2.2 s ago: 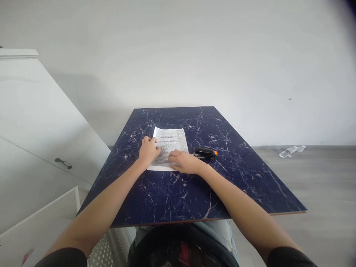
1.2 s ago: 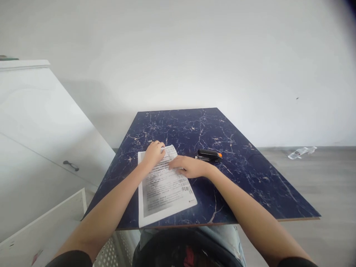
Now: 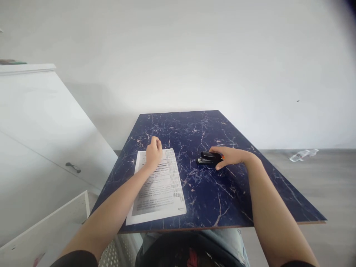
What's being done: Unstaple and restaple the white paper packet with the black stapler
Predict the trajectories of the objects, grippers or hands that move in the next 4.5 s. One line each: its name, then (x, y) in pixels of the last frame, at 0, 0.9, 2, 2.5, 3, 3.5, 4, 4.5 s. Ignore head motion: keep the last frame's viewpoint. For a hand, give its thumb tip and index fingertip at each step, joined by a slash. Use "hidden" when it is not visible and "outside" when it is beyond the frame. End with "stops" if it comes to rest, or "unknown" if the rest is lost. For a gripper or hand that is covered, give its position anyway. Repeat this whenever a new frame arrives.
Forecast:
black stapler with orange button: (210, 158) (189, 147) (190, 149) (192, 147) (189, 144) (188, 147) (193, 144) (189, 147)
left hand: (159, 142)/(161, 142) (181, 156)/(176, 151) (181, 156)/(179, 151) (178, 151)/(176, 146) (169, 144)/(177, 146) (169, 145)/(172, 144) (170, 144)/(173, 144) (176, 147)/(175, 146)
right hand: (216, 166)/(211, 156) (192, 147)/(191, 146) (199, 142)/(198, 145) (200, 139)/(200, 142) (200, 140)/(198, 141) (193, 151)/(196, 148) (204, 136)/(204, 140) (194, 146)/(199, 144)

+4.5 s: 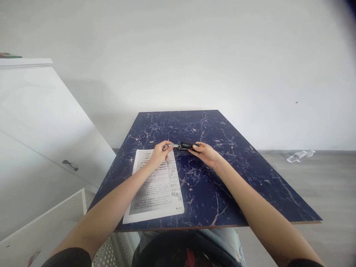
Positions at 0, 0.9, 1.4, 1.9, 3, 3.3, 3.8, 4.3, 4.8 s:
black stapler with orange button: (187, 147) (193, 153) (193, 154) (195, 155) (195, 155) (196, 154) (194, 146) (186, 146) (187, 151)
left hand: (174, 146)/(174, 146) (178, 157)/(175, 156) (170, 144)/(173, 149) (180, 157)/(185, 145) (173, 147)/(173, 149) (175, 152)/(175, 152) (172, 145)/(178, 146) (172, 148)/(176, 147) (176, 156)/(178, 154)
right hand: (193, 146)/(197, 144) (197, 158)/(201, 154) (196, 157)/(198, 151) (182, 162)/(177, 156) (212, 136)/(213, 135) (198, 160)/(195, 154) (195, 151)/(192, 148) (198, 137)/(190, 141) (196, 139)/(190, 144)

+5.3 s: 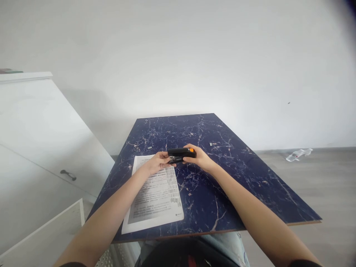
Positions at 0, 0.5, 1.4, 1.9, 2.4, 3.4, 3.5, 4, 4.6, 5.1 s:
black stapler with orange button: (181, 155) (185, 162) (231, 170) (233, 171) stops
left hand: (171, 159)/(174, 157) (177, 165)/(179, 161) (179, 167)/(177, 170) (178, 175)/(164, 171) (178, 175)/(165, 171) (179, 174)/(171, 179) stops
right hand: (185, 159)/(183, 151) (188, 166)/(184, 161) (232, 176)/(238, 174) (181, 152)/(187, 159) (175, 165)/(180, 167) (176, 167)/(182, 167) (176, 168)/(182, 167) (176, 169)/(181, 169) (185, 180)/(185, 182) (248, 171)/(251, 165)

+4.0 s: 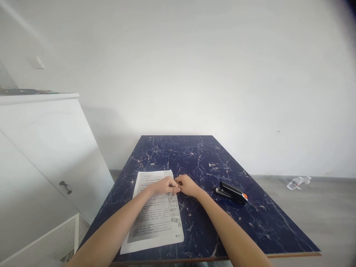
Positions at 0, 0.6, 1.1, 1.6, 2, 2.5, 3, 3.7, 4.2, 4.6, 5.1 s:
black stapler with orange button: (232, 194) (232, 194) (232, 194) (232, 192) (211, 177) (186, 174) stops
left hand: (180, 192)/(173, 197) (180, 190)/(173, 195) (180, 190)/(174, 195) (181, 190)/(174, 195) (181, 191)/(174, 196) (180, 196)/(171, 198) (181, 196)/(172, 197) (181, 195)/(173, 198) (177, 178)/(175, 171) (175, 177)/(176, 173) (170, 179)/(171, 174)
right hand: (178, 187)/(183, 187) (186, 198)/(186, 200) (245, 193)/(247, 187) (231, 194)/(234, 187) (212, 180)/(214, 174) (186, 177)/(187, 171) (197, 164)/(194, 167) (196, 168)/(194, 173) (187, 177)/(187, 170) stops

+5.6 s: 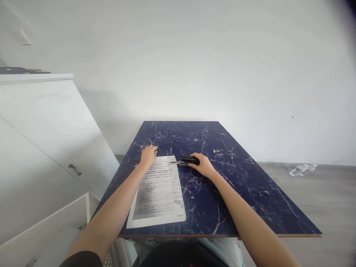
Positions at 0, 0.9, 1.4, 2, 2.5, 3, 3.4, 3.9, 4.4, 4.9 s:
small strip of staples: (155, 150) (170, 155) (175, 162) (176, 160) (176, 160) (176, 158) (172, 153) (177, 159) stops
left hand: (156, 152)/(158, 149) (176, 154)/(172, 153) (179, 163)/(177, 163) (178, 163)/(177, 164) (178, 163)/(177, 164) (176, 158)/(176, 158) (173, 152)/(172, 151) (180, 162)/(179, 159) stops

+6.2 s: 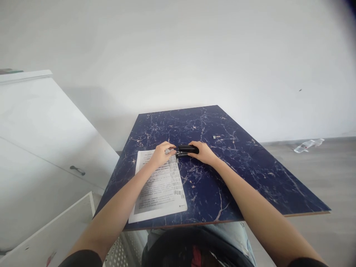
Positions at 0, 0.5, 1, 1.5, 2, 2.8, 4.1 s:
left hand: (176, 151)/(177, 148) (178, 162)/(178, 164) (175, 151)/(175, 150) (177, 154)/(176, 153) (177, 154)/(175, 153) (168, 154)/(171, 151) (177, 151)/(174, 147)

